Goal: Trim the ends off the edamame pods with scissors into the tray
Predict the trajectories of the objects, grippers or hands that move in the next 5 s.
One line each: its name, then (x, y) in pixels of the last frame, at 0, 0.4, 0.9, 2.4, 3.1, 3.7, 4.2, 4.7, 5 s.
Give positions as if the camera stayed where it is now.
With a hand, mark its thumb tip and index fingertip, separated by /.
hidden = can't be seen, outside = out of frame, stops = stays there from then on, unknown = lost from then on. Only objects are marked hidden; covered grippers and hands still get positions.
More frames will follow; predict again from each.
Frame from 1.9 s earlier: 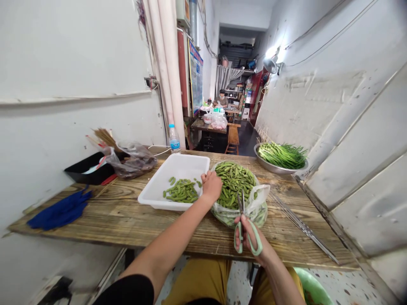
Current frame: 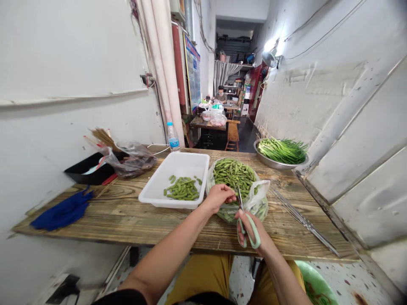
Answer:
green edamame pod: hidden hidden (233, 195) (239, 203) hidden hidden hidden hidden hidden
green edamame pod: hidden hidden hidden hidden hidden (235, 190) (236, 198) (234, 196) (236, 199)
left hand: (237, 192)/(233, 193) (206, 181)/(207, 175) (235, 195)/(235, 195) (239, 198)/(234, 197) (223, 183)/(223, 185) (235, 191)/(238, 192) (238, 198)/(239, 201) (237, 189)/(232, 189) (239, 194)/(232, 195)

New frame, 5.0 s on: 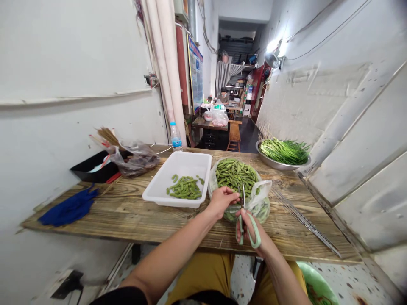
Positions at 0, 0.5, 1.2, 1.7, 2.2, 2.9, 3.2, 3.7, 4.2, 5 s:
green edamame pod: (238, 198) (231, 193) hidden hidden hidden hidden hidden hidden hidden hidden
left hand: (241, 194)/(235, 194) (228, 189)/(225, 187) (235, 193)/(236, 195) (238, 195)/(237, 199) (237, 191)/(237, 193) (241, 196)/(234, 196) (240, 198)/(234, 197) (212, 178)/(212, 177) unknown

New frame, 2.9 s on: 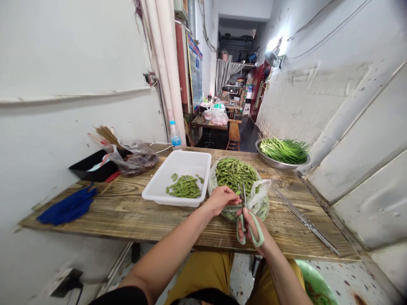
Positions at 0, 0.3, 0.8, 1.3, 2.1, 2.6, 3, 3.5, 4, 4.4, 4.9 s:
left hand: (241, 195)/(233, 195) (240, 197)/(234, 196) (212, 177)/(212, 176) unknown

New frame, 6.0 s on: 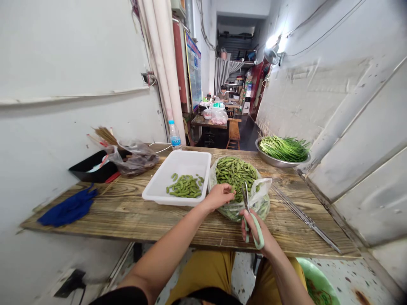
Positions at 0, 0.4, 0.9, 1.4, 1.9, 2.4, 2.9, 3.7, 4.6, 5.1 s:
green edamame pod: hidden hidden hidden hidden (229, 185) (235, 189) (236, 198) (235, 197) hidden hidden
left hand: (235, 196)/(235, 196) (238, 200)/(236, 206) (210, 178)/(207, 172) (228, 181)/(227, 184) (231, 186)/(231, 188) (233, 191)/(231, 193) (237, 195)/(234, 196) (240, 191)/(236, 192) (223, 180)/(224, 180) (227, 184)/(231, 181)

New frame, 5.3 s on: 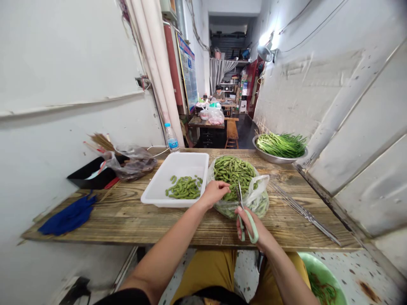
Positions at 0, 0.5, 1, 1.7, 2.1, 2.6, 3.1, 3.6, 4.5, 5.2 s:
green edamame pod: (230, 188) (232, 193) (232, 197) hidden hidden hidden hidden hidden hidden hidden
green edamame pod: hidden hidden hidden hidden (232, 182) (233, 190) (232, 190) (231, 193) (215, 180) hidden
left hand: (228, 189)/(232, 187) (233, 191)/(233, 193) (235, 191)/(230, 191) (229, 181)/(229, 185) (232, 178)/(234, 179) (234, 190)/(233, 195) (234, 190)/(232, 193) (235, 187)/(231, 187) (218, 182)/(218, 180) (232, 183)/(235, 185)

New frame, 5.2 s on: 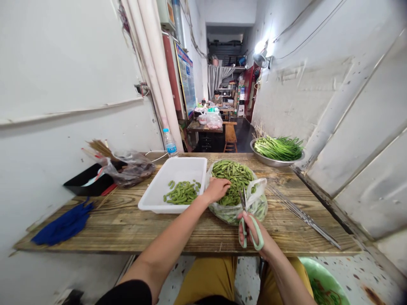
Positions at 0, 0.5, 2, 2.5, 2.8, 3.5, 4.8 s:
green edamame pod: hidden hidden hidden (224, 192) (227, 198) (228, 199) (231, 201)
left hand: (230, 187)/(233, 189) (235, 198)/(233, 203) (221, 177)/(222, 181) (226, 192)/(227, 193) (229, 201)/(230, 199) (230, 201)/(231, 200) (233, 196)/(226, 196)
right hand: (243, 211)/(239, 219) (234, 214)/(238, 221) (239, 215)/(234, 222) (235, 212)/(232, 220) stops

